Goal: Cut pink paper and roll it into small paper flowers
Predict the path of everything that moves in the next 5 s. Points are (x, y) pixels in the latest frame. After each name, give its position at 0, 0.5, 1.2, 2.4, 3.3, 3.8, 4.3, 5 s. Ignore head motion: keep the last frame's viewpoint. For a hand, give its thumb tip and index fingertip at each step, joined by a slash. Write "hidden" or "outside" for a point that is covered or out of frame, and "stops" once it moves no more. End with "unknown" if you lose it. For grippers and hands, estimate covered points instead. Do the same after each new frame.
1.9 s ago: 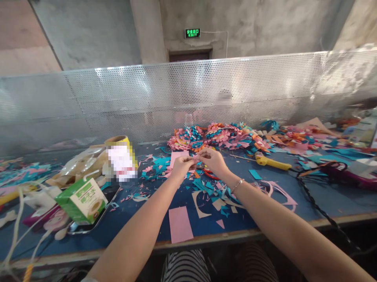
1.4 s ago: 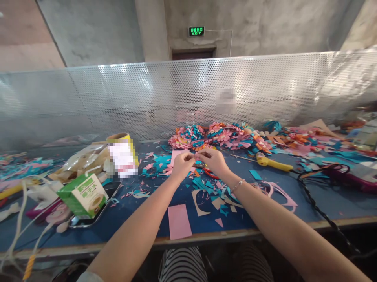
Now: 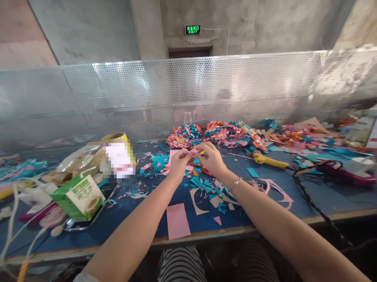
right hand: (197, 154)/(193, 147) (197, 153)/(193, 153) (197, 154)/(190, 155) (199, 148)/(201, 151) (194, 154)/(197, 158) (193, 155)/(196, 159) (194, 154)/(195, 157) (196, 152)/(196, 155)

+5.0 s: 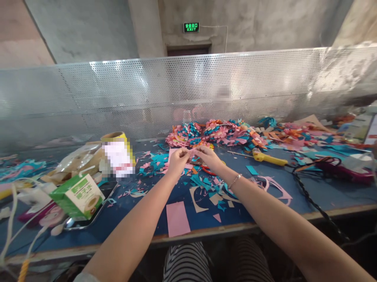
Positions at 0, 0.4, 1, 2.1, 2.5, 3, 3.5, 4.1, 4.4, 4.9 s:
left hand: (193, 151)/(191, 153) (186, 145)/(190, 152) (192, 151)/(191, 150) (192, 151)/(191, 150) (192, 152)/(191, 150) (195, 153)/(193, 151) (194, 153)/(192, 152) stops

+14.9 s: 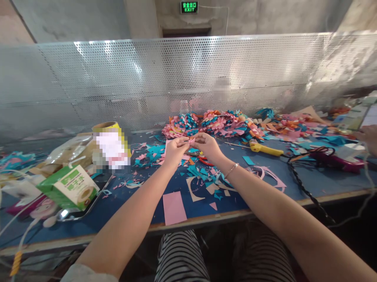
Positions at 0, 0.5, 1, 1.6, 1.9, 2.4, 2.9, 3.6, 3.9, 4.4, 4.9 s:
small folded pink paper piece: (191, 141) (191, 142) (190, 143) (187, 143) (188, 145) (189, 144) (188, 145) (155, 135) (165, 147) (170, 155) hidden
red and yellow scissors: (202, 157) (202, 157) (202, 157) (202, 157) (202, 157) (202, 157) (202, 157) (202, 157) (200, 157) (215, 152) (215, 152)
left hand: (191, 144)/(190, 139) (190, 145)/(189, 140) (191, 145)/(189, 140) (189, 143)/(185, 140) (189, 146)/(185, 143) (190, 146)/(187, 146) (186, 141)/(185, 143) (154, 139)/(154, 135) (164, 151)/(166, 149) (172, 153)/(169, 152) (164, 156)/(167, 154)
right hand: (191, 143)/(194, 139) (190, 144)/(193, 139) (189, 144)/(193, 140) (191, 141)/(191, 139) (191, 145)/(191, 143) (190, 147)/(192, 145) (192, 146)/(191, 144) (195, 155)/(194, 148) (198, 157)/(195, 151) (209, 150)/(205, 142) (206, 151)/(205, 148)

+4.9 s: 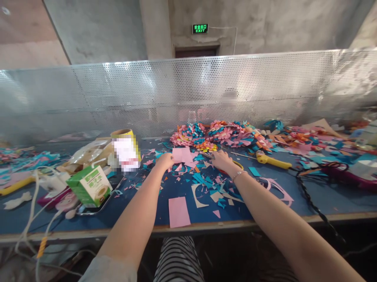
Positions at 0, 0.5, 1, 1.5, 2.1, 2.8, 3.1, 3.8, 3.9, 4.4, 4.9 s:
pink paper rectangle: (179, 211) (179, 211) (179, 211) (179, 211) (184, 172) (196, 156) (192, 152) (197, 149) (198, 149) (197, 148) (194, 145)
left hand: (172, 162)/(175, 160) (171, 156)/(173, 158) (180, 163)/(178, 157) (172, 161)/(176, 158) (176, 158)/(176, 155) (194, 153)/(193, 153) (189, 150)/(187, 151) (194, 153)/(193, 153) (196, 154)/(194, 155) (196, 153)/(195, 155) (193, 151)/(193, 152)
right hand: (212, 159)/(211, 156) (215, 161)/(213, 157) (220, 167)/(223, 160) (189, 181)/(188, 176) (183, 177)/(183, 175) (197, 157)/(198, 147) (207, 148)/(207, 144) (201, 146)/(201, 145) (199, 148)/(200, 148) stops

